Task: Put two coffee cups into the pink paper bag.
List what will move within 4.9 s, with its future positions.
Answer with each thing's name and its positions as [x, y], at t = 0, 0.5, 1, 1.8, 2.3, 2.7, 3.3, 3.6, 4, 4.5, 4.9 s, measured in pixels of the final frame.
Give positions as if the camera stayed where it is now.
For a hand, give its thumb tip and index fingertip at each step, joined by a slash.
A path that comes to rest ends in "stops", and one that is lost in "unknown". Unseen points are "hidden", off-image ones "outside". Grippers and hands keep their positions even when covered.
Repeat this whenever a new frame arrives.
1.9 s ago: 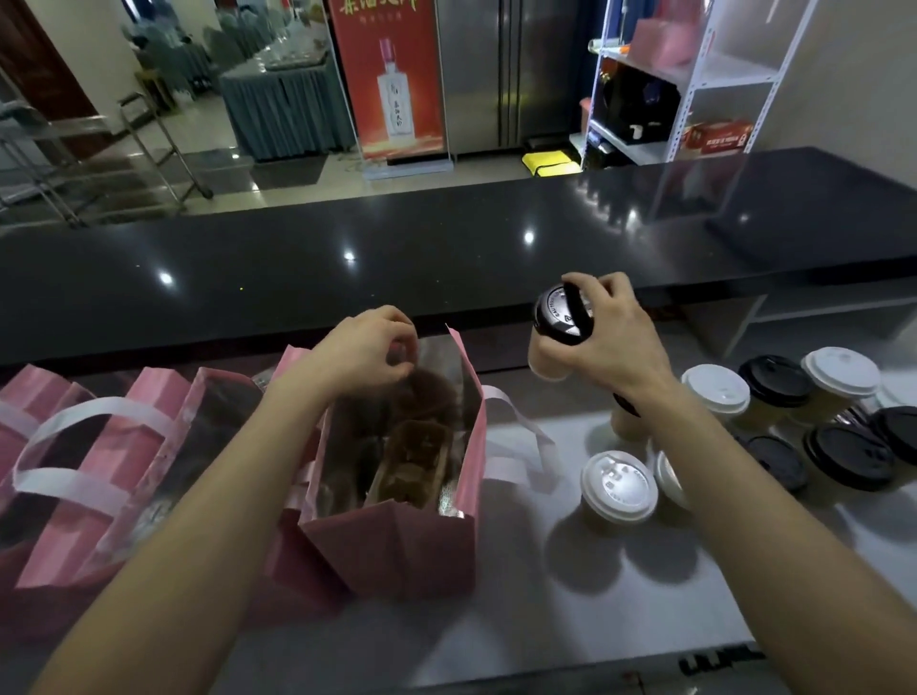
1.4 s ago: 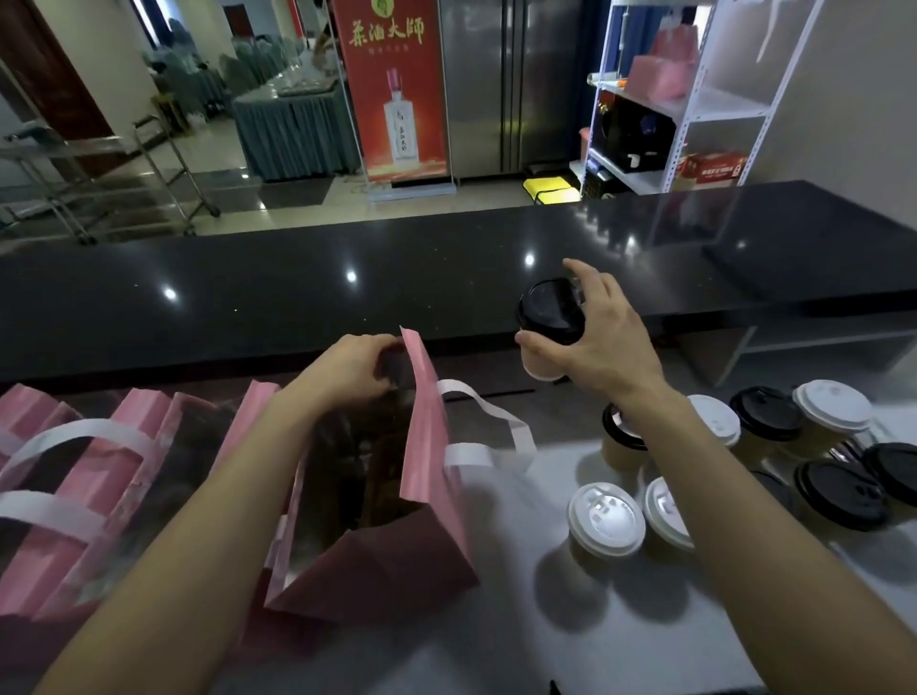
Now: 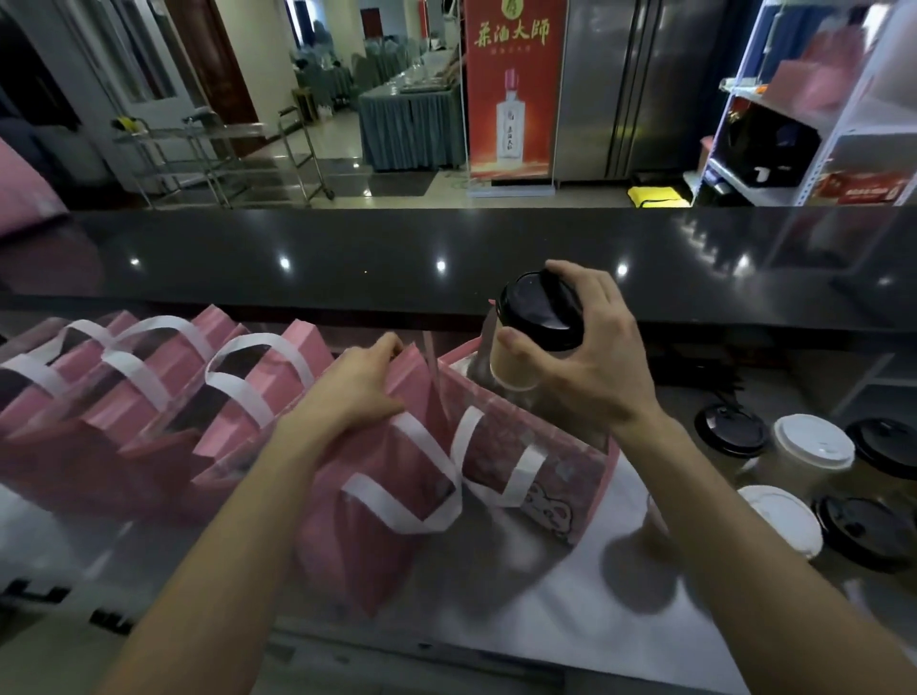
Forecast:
pink paper bag with cat print: [527, 451] [527, 451] [547, 423] [556, 435] [559, 435] [558, 435] [556, 441] [561, 443] [549, 441] [549, 447] [550, 450]
pink paper bag with white handles: [375, 480] [359, 461] [343, 433] stops
coffee cup with black lid: [533, 330] [529, 370] [590, 390] [565, 378] [509, 451] [508, 449] [508, 441] stops
coffee cup with white lid: [688, 518] [688, 518] [688, 518] [688, 518] [688, 518] [688, 518] [688, 518] [688, 518] [686, 514] [717, 322] [584, 396]
left hand: [398, 405]/[401, 361] [405, 360]/[419, 324] [471, 419]/[461, 411] [519, 454]/[480, 351] [512, 474]/[485, 348] [514, 477]/[488, 350] [510, 423]/[493, 349] [585, 397]/[580, 346] [614, 425]/[604, 381] [556, 416]/[551, 372] [529, 432]/[523, 360]
right hand: [506, 335]/[550, 265] [509, 364]/[550, 308] [565, 394]/[593, 337] [560, 409]/[556, 342] [531, 472]/[494, 406] [532, 451]/[484, 414] [533, 409]/[521, 381] [684, 366]/[653, 360] [678, 540]/[681, 470] [695, 319]/[698, 262] [579, 430]/[575, 368]

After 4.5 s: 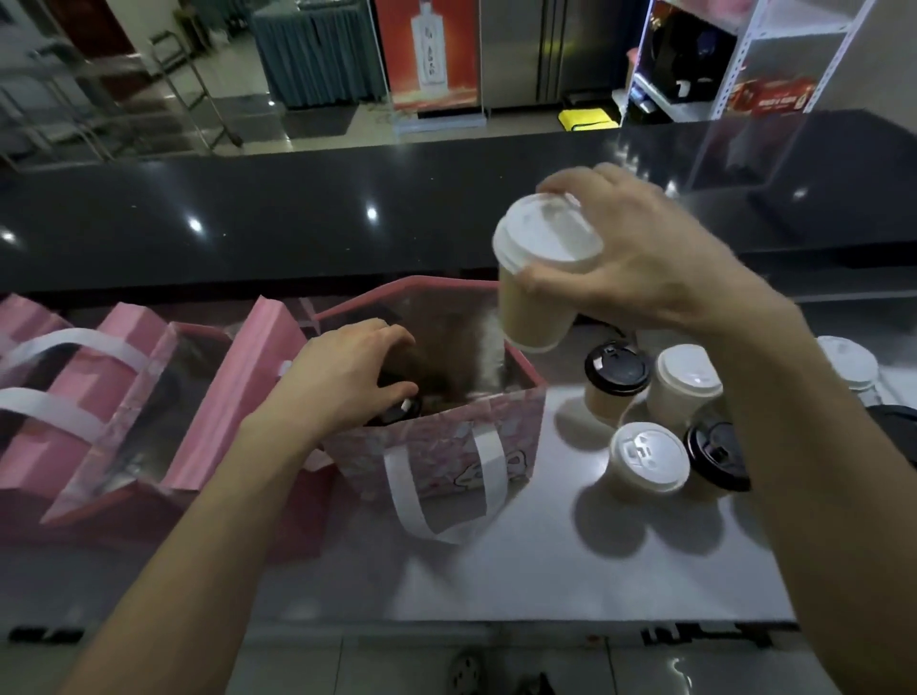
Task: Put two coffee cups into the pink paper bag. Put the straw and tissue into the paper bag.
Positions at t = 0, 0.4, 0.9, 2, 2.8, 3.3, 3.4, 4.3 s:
coffee cup with white lid: [543, 269] [444, 360] [453, 397] [453, 390] [453, 390] hidden hidden hidden
wrapped black straws: hidden hidden hidden hidden [916, 402] [855, 425] [862, 425] [905, 291]
left hand: [420, 383]/[415, 334] [393, 404]/[388, 324] [396, 441]/[392, 319] [400, 378]/[402, 320] [769, 329]/[749, 278] [815, 365]/[787, 329] [824, 363]/[797, 331] [883, 323]/[884, 325]
right hand: [514, 269]/[538, 196] [440, 397]/[441, 327] [461, 417]/[452, 364] [440, 365]/[435, 314] [909, 334]/[905, 308] [856, 423]/[877, 432] [868, 420]/[879, 432] [847, 392]/[862, 397]

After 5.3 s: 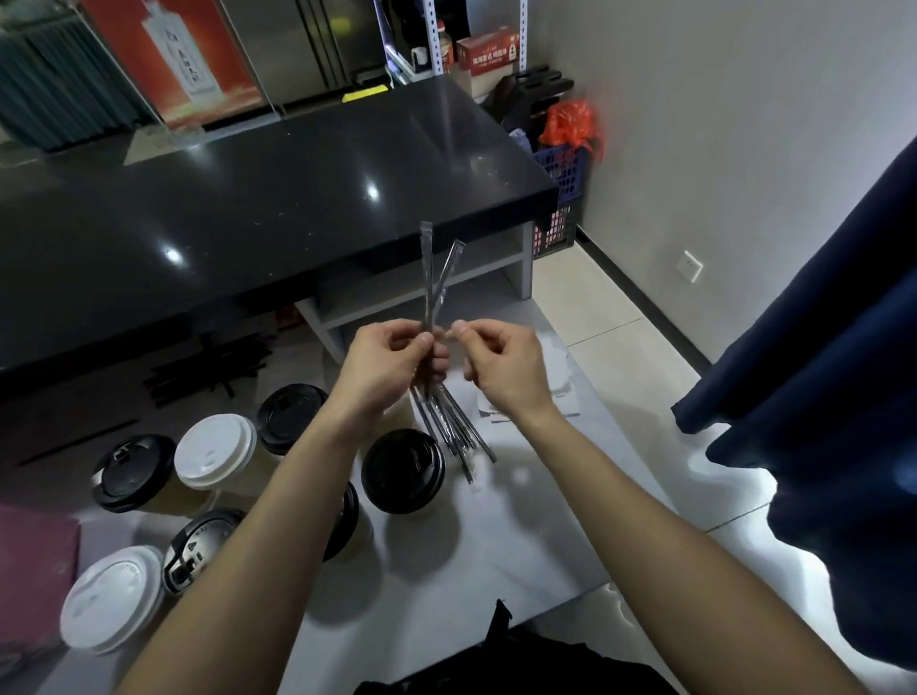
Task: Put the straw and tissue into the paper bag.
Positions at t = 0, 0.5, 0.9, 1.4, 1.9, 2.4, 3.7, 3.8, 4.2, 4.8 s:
wrapped black straws: [434, 308] [416, 302] [461, 302] [395, 276] [412, 272] [406, 266] [332, 249] [325, 255] [326, 267] outside
white tissues: [550, 373] [502, 371] [479, 342] [429, 327] [445, 326] [440, 320] [417, 311] [416, 308] [340, 279] outside
left hand: [426, 337]/[439, 341] [425, 331]/[420, 341] [469, 348]/[466, 329] [411, 327]/[404, 324] [425, 324]/[418, 324] [419, 317]/[413, 315] [384, 304]/[372, 300] [353, 286]/[344, 290] [317, 313]/[324, 329] outside
right hand: [461, 325]/[453, 339] [518, 380]/[516, 377] [501, 328]/[494, 331] [523, 393]/[517, 391] [516, 365]/[515, 360] [519, 361]/[514, 364] [426, 287]/[430, 290] [432, 280]/[435, 283] [337, 278]/[330, 280] outside

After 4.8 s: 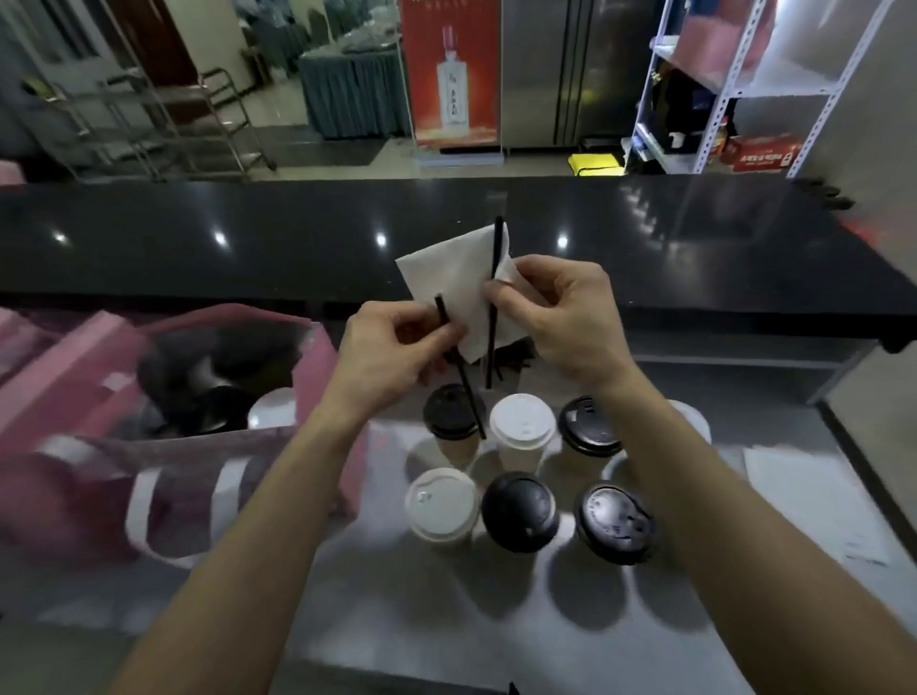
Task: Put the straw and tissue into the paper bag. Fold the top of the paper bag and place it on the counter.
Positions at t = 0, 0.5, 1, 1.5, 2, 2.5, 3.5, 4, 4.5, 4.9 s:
pink paper bag with cat print: [222, 437] [222, 437] [251, 441] [235, 421] [221, 432] [279, 451] [285, 438] stops
wrapped black straws: [484, 327] [277, 330] [203, 308] [210, 456] hidden hidden hidden hidden hidden hidden
white tissues: [458, 284] [271, 340] [171, 319] [195, 469] hidden hidden hidden hidden hidden hidden
left hand: [458, 327]/[455, 332] [241, 301]/[237, 290] [159, 421]/[161, 361] [128, 462]/[158, 340] [99, 459]/[133, 346] [175, 464]/[177, 405] [177, 432]/[212, 345] [181, 427]/[214, 373] [188, 389]/[204, 362] [204, 384]/[194, 363]
right hand: [493, 288]/[489, 288] [276, 328]/[280, 335] [203, 311]/[203, 307] [217, 452]/[219, 449] [228, 411]/[289, 373] [328, 486]/[325, 449] [309, 422]/[372, 325] [298, 416]/[360, 316] [309, 397]/[326, 369] [339, 393]/[326, 365]

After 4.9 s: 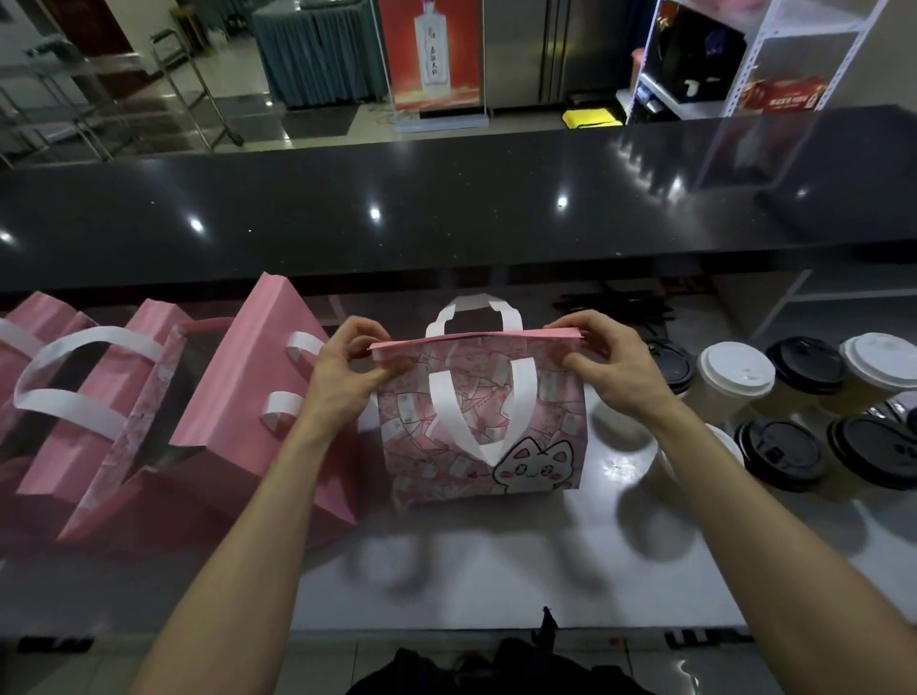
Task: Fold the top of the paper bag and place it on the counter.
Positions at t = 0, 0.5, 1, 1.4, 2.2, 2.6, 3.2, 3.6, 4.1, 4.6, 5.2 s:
pink paper bag with cat print: [481, 416] [481, 417] [482, 418] [484, 421] [489, 425] [495, 427] [491, 430] [490, 427] [491, 425] [488, 425] [492, 432]
left hand: [412, 362]/[390, 342] [410, 370]/[396, 338] [393, 361]/[376, 353] [394, 376]/[385, 366] [404, 376]/[405, 362] [412, 372]/[412, 360] [466, 370]/[459, 369] [452, 374]/[452, 367] [405, 360]/[422, 355] [474, 365]/[467, 344] [440, 365]/[457, 357]
right hand: [561, 357]/[551, 329] [567, 354]/[560, 340] [570, 352]/[564, 340] [589, 359]/[574, 352] [572, 354]/[571, 356] [498, 382]/[509, 353] [503, 376]/[523, 367] [536, 371]/[546, 368] [573, 360]/[568, 359] [560, 369]/[572, 359] [564, 391]/[576, 388]

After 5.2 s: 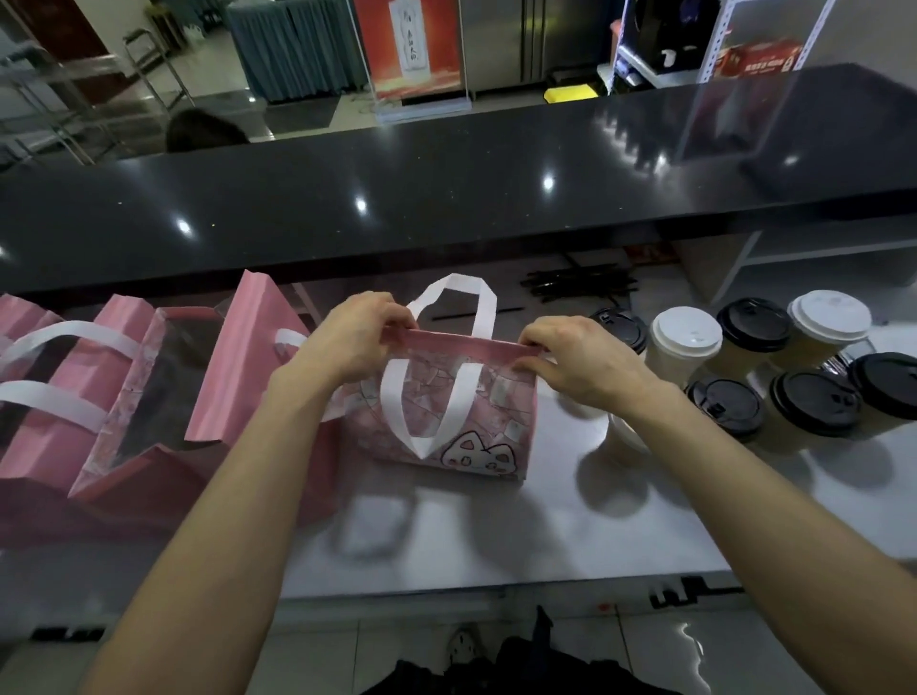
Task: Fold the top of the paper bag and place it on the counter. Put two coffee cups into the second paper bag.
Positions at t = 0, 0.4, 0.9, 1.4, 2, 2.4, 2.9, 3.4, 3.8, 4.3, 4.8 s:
pink paper bag with cat print: [447, 401] [463, 412] [477, 431] [476, 404] [575, 272] [795, 97] [849, 95] [843, 90] [834, 88] [834, 88] hidden
pink paper bag with white handles: [203, 408] [203, 408] [203, 408] [203, 408] [203, 408] [203, 408] [203, 408] [203, 408] [203, 408] [203, 408] [273, 416]
left hand: [399, 342]/[415, 334] [389, 326]/[411, 298] [390, 460]/[383, 401] [449, 524]/[427, 418] [525, 428]/[482, 288] [747, 252]/[729, 110] [839, 184]/[811, 73] [851, 170]/[820, 65] [712, 270]/[689, 229] [477, 353]/[454, 314] [147, 373]/[148, 355]
right hand: [514, 359]/[527, 355] [525, 385]/[549, 392] [489, 491]/[531, 471] [470, 528]/[537, 400] [575, 453]/[693, 258] [807, 253]/[912, 66] [896, 178]/outside [916, 182]/outside [835, 285]/[821, 239] [560, 352]/[549, 305] [243, 330]/[287, 344]

